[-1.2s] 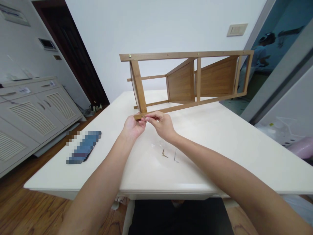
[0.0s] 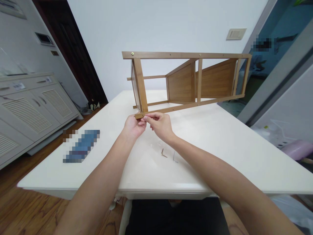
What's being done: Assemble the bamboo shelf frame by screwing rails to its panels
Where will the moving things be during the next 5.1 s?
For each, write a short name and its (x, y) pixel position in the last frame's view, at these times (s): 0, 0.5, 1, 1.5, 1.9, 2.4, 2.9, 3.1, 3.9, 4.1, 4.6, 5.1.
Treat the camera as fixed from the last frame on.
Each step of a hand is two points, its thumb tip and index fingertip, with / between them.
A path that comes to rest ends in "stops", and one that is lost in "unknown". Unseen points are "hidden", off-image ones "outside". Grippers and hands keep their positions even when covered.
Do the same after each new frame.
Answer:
brass screw: (144, 117) (145, 119) (147, 119) (147, 118) (146, 116) (146, 116) (147, 116) (147, 115) (150, 117) (151, 118) (153, 120) (155, 121)
left hand: (142, 115)/(141, 111) (146, 115)/(146, 113) (147, 116)/(145, 115) (145, 115)/(147, 113) (145, 116)/(146, 113) (144, 114)/(145, 114) (145, 116)/(146, 113) (145, 114)/(145, 113) (148, 115)/(148, 116) (150, 117)/(148, 116) (150, 116)/(150, 118) (152, 118)/(151, 122)
right hand: (144, 115)/(144, 117) (147, 117)/(147, 118) (147, 119)/(147, 120) (149, 119)/(149, 115) (149, 117)/(146, 115) (148, 117)/(144, 116) (149, 117)/(146, 115) (152, 116)/(149, 108) (149, 116)/(152, 119) (148, 116)/(154, 119) (154, 122)/(154, 121) (155, 124)/(156, 124)

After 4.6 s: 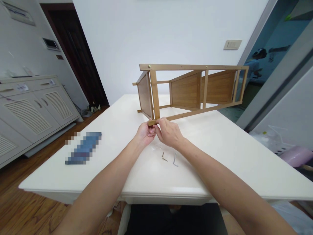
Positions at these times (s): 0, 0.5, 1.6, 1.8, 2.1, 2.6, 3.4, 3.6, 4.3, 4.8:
bamboo shelf frame: (191, 92) (190, 94) (191, 95) (191, 95) (190, 95) (189, 98) (190, 101) (189, 102) (189, 104) (192, 103)
brass screw: (156, 123) (158, 125) (158, 125) (157, 126) (157, 127) (157, 128) (155, 129) (156, 130) hidden hidden
left hand: (153, 119)/(153, 122) (155, 121)/(154, 125) (155, 121)/(154, 125) (154, 121)/(154, 126) (154, 122)/(155, 127) (154, 124)/(155, 127) (154, 125)/(155, 127) (153, 128)/(153, 129) (147, 132)/(148, 131) (147, 133)/(150, 134)
right hand: (157, 126)/(157, 125) (158, 127)/(159, 128) (157, 128)/(159, 127) (157, 127)/(159, 128) (156, 126)/(161, 130) (157, 130)/(158, 129) (156, 131)/(158, 131) (160, 130)/(161, 128) (163, 130)/(162, 129) (163, 131)/(162, 131)

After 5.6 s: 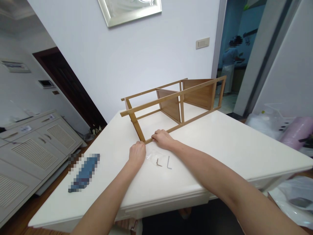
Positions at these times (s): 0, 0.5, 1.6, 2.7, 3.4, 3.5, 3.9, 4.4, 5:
bamboo shelf frame: (174, 108) (173, 108) (153, 110) (157, 112) (158, 114) (160, 113) (164, 112) (161, 112) (163, 110)
left hand: (142, 144)/(141, 146) (141, 142)/(140, 143) (143, 143)/(143, 148) (132, 133)/(129, 130) unknown
right hand: (153, 139)/(153, 139) (154, 137)/(154, 138) (173, 126)/(172, 118) (180, 133)/(179, 130) (190, 130)/(186, 124) (195, 129)/(190, 123) (201, 125)/(199, 125) (198, 123)/(195, 124) (203, 122)/(203, 116)

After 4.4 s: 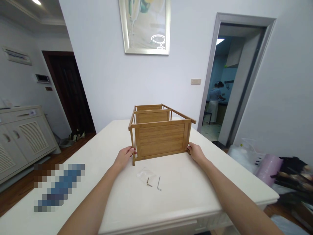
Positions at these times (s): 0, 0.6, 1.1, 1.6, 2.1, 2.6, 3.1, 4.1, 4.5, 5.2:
brass screw: (148, 180) (148, 180) (148, 180) (148, 180) (150, 182) (145, 170) hidden hidden hidden hidden
brass screw: (150, 185) (150, 185) (150, 185) (150, 185) (150, 185) (150, 185) (143, 182) (143, 170) hidden hidden
small clear plastic bag: (146, 176) (146, 176) (146, 176) (146, 176) (146, 176) (146, 176) (146, 176) (146, 176) (143, 173) (121, 166)
left hand: (134, 148)/(136, 151) (146, 151)/(149, 151) (144, 154)/(148, 149) (144, 174)/(147, 171) (146, 186)/(151, 183) (142, 174)/(145, 174) (140, 157)/(141, 158) (135, 151)/(136, 153) (137, 188)/(139, 191) (123, 183)/(126, 186)
right hand: (189, 146)/(186, 147) (192, 146)/(193, 141) (168, 156)/(165, 157) (163, 159)/(161, 161) (161, 161)/(161, 163) (161, 162)/(159, 164) (144, 182)/(142, 183) (146, 169)/(145, 172) (148, 171)/(145, 171) (111, 163)/(112, 166)

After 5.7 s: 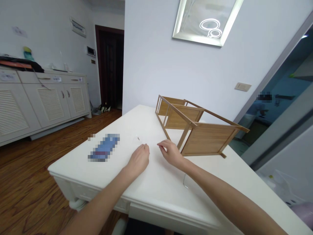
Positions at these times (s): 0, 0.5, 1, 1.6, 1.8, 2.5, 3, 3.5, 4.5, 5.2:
brass screw: (146, 145) hidden hidden hidden hidden hidden hidden (172, 155) stops
left hand: (145, 152)/(149, 152) (167, 146)/(167, 147) (172, 150)/(173, 151) (180, 146)/(176, 148) (179, 144)/(174, 146) (180, 142)/(175, 144) (178, 141)/(174, 143) (174, 153)/(170, 150) (176, 154)/(170, 153) (172, 152)/(170, 157)
right hand: (161, 145)/(156, 145) (194, 151)/(191, 150) (186, 157)/(183, 156) (187, 156)/(185, 156) (187, 157)/(191, 157) (184, 153)/(181, 151) (183, 152)/(173, 153) (183, 151)/(176, 151) (183, 151)/(175, 152) (180, 154)/(178, 154)

